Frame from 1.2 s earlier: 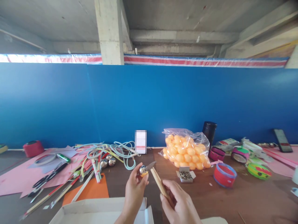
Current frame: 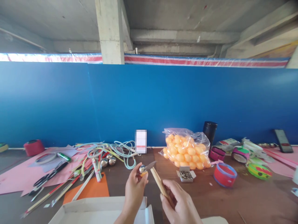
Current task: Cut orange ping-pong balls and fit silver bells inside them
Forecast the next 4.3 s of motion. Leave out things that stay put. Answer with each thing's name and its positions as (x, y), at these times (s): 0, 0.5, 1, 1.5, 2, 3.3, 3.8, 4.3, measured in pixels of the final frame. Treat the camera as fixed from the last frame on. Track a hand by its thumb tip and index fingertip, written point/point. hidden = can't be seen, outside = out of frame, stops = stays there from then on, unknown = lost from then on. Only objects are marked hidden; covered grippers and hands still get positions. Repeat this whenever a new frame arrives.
small wooden-handled hammer: (160, 184) (159, 185) (162, 182) (159, 185) (159, 185) (164, 181) (160, 190) (159, 192)
right hand: (166, 196)/(161, 185) (166, 196)/(161, 185) (167, 194)/(163, 182) (166, 197)/(161, 186) (166, 197)/(161, 186) (166, 189)/(163, 185) (162, 197)/(159, 194) (161, 198)/(159, 196)

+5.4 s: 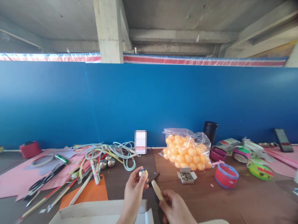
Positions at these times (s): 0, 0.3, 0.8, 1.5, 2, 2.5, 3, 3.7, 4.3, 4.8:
right hand: (162, 201)/(158, 200) (161, 202)/(158, 201) (164, 203)/(159, 198) (166, 203)/(161, 201) (182, 183)/(177, 177) (184, 180)/(181, 178) (187, 176)/(185, 177) (187, 174)/(185, 177) (185, 170)/(183, 173) (179, 172)/(178, 174)

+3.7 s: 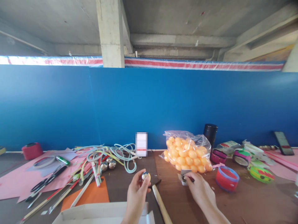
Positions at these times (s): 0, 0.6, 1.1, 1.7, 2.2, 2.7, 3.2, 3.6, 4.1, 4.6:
orange ping-pong ball with silver studs: (146, 177) (146, 177) (147, 176) (150, 178) (151, 178) (153, 180) (155, 181) (158, 183) (158, 185) (159, 185)
small silver thumbtack: hidden (182, 172) (179, 173) (169, 183) (167, 185) (165, 186) (165, 185) stops
left hand: (149, 175)/(146, 171) (149, 175)/(146, 170) (148, 175)/(146, 169) (149, 177)/(149, 169) (150, 177)/(151, 171) (150, 178)/(153, 172) (153, 180)/(155, 174) (155, 182)/(158, 176) stops
right hand: (188, 176)/(186, 179) (186, 172)/(184, 175) (179, 174)/(179, 177) (170, 183)/(171, 187) (167, 185)/(169, 188) (167, 186)/(169, 192) (167, 185)/(166, 187) (167, 186)/(166, 189) (167, 186)/(167, 189) (169, 185)/(169, 189)

